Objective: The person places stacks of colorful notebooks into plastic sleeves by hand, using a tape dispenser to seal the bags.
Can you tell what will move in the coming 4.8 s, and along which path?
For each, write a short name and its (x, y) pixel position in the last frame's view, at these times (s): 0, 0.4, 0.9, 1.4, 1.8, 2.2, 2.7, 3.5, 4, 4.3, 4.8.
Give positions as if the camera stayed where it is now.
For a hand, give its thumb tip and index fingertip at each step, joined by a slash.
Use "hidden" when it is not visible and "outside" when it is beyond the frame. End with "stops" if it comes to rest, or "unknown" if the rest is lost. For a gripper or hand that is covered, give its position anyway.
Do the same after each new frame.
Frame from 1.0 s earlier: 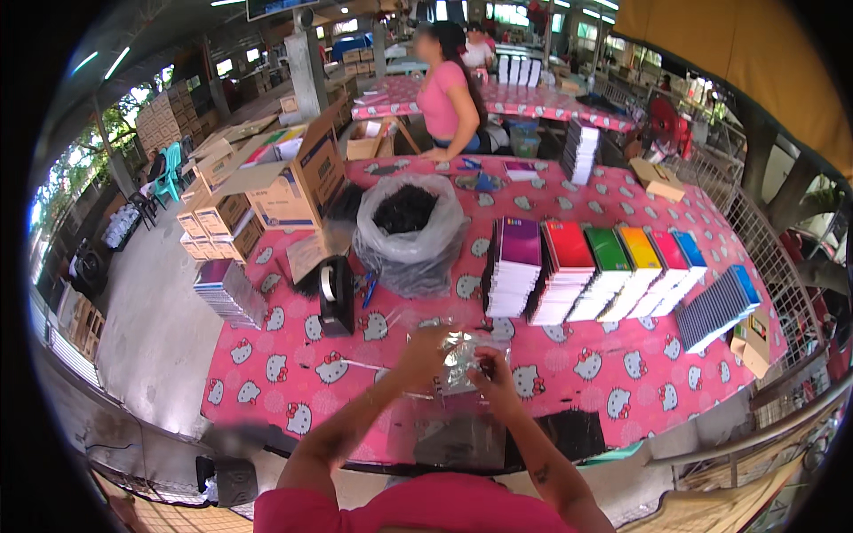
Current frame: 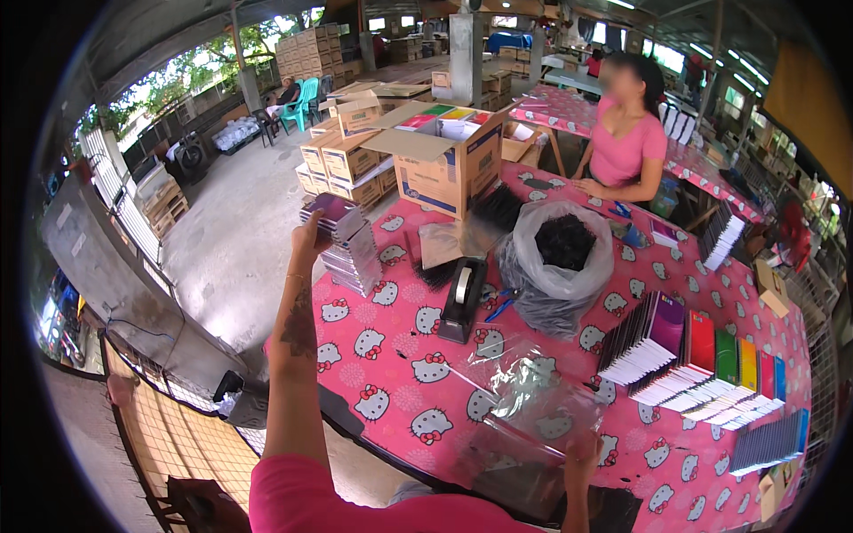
clear plastic sleeve: (530, 394) (528, 395) (542, 407) stops
pink notebook: (766, 374) (766, 374) (766, 374) (766, 374) (766, 374) (766, 374) (766, 374) (766, 374) (781, 381) (790, 422) (745, 503)
blue notebook: (780, 378) (780, 378) (780, 378) (780, 378) (780, 378) (780, 378) (780, 378) (780, 378) (796, 387) (787, 424) (766, 488)
left hand: (320, 205)/(323, 223) (316, 218)/(315, 235) (659, 439)/(675, 416) (511, 516)/(506, 527) (540, 506)/(533, 517) (551, 496)/(543, 508) (574, 492)/(566, 504) (522, 522)/outside (766, 411)/(777, 390) (770, 413)/(777, 402) (713, 416)/(721, 397)
right hand: (569, 448)/(587, 430) (544, 454)/(570, 434) (709, 430)/(680, 396) (708, 510)/(696, 496) (702, 493)/(699, 481) (699, 490)/(697, 478) (696, 490)/(695, 479) (682, 500)/(681, 490) (773, 411)/(787, 387) (747, 448)/(755, 434) (732, 413)/(751, 392)

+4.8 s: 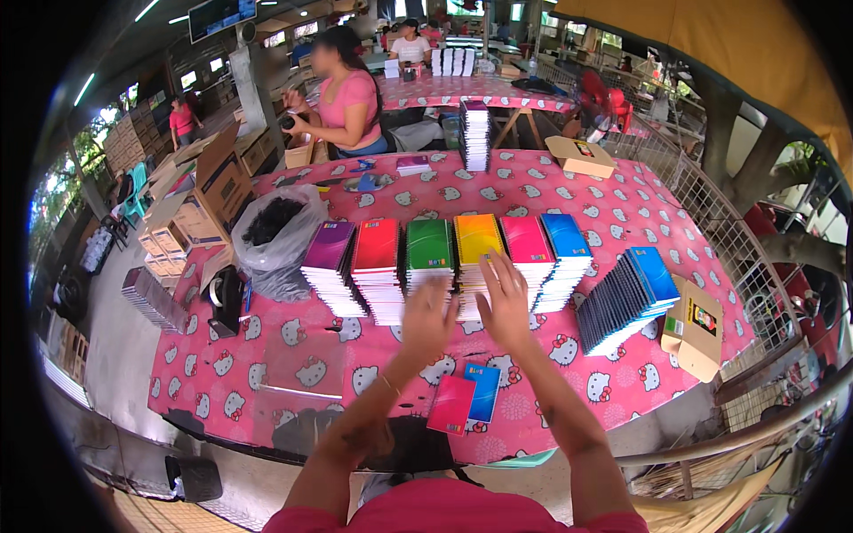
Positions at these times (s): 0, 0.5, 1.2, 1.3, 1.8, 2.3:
green notebook: (429, 245) (452, 396) (450, 388) (450, 387) (449, 381) hidden
yellow notebook: (478, 237) (462, 417) (460, 438) hidden hidden hidden
red notebook: (376, 245) (376, 245) (463, 409) (457, 419) (457, 412) hidden
red notebook: hidden hidden (371, 248) (371, 248) (382, 284) (468, 407)
yellow notebook: hidden (473, 238) (473, 238) (473, 238) (474, 314) (497, 394)
left hand: (453, 309)/(448, 286) (433, 414)/(444, 403) (454, 382)/(438, 374) (475, 385)/(458, 382) (369, 331)/(375, 312) (328, 286)/(324, 253)
right hand: (483, 297)/(486, 264) (500, 386)/(487, 378) (501, 390)/(492, 387) (501, 380)/(491, 374) (484, 355)/(475, 339) (575, 270)/(569, 238)

